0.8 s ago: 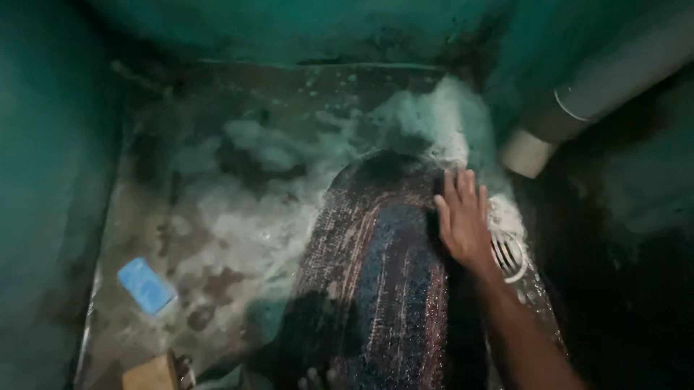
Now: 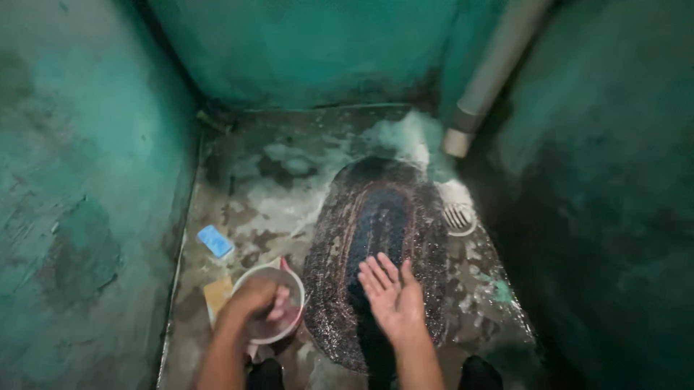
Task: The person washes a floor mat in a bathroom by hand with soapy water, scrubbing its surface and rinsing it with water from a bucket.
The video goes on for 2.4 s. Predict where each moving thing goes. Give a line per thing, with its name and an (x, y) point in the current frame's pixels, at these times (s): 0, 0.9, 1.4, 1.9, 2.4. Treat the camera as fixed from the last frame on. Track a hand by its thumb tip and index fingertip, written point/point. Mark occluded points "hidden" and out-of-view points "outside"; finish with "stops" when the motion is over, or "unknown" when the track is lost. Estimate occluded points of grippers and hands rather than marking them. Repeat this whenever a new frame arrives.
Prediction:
left hand: (253, 265)/(260, 261) (377, 251)/(393, 254) (276, 290)/(278, 303) (270, 275)/(276, 278) (338, 254)/(358, 266)
right hand: (409, 259)/(381, 254) (394, 255)/(359, 241) (374, 248)/(396, 239) (399, 259)/(375, 263) (360, 281)/(351, 279)

